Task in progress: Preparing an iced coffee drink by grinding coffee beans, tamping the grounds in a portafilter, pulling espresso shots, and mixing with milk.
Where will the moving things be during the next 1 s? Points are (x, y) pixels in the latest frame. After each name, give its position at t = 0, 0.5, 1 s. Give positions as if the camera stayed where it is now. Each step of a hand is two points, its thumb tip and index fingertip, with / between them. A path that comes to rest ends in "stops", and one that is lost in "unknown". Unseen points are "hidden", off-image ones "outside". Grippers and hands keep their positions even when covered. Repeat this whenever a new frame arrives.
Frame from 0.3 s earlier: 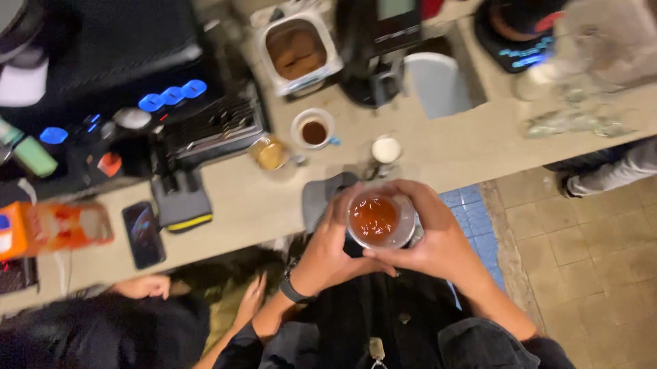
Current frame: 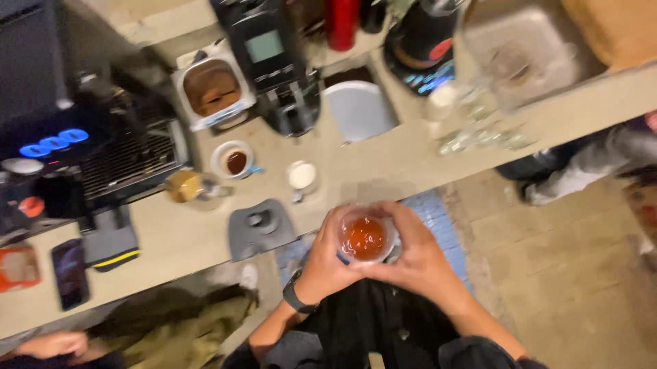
clear plastic cup with amber liquid: (365, 236) (405, 209) (368, 135)
metal ice scoop: hidden (383, 125) (345, 141)
left hand: (385, 265)/(355, 205) (425, 212)/(387, 184) (393, 138)/(349, 119)
right hand: (350, 273)/(373, 206) (433, 147)/(416, 145) (346, 127)/(350, 123)

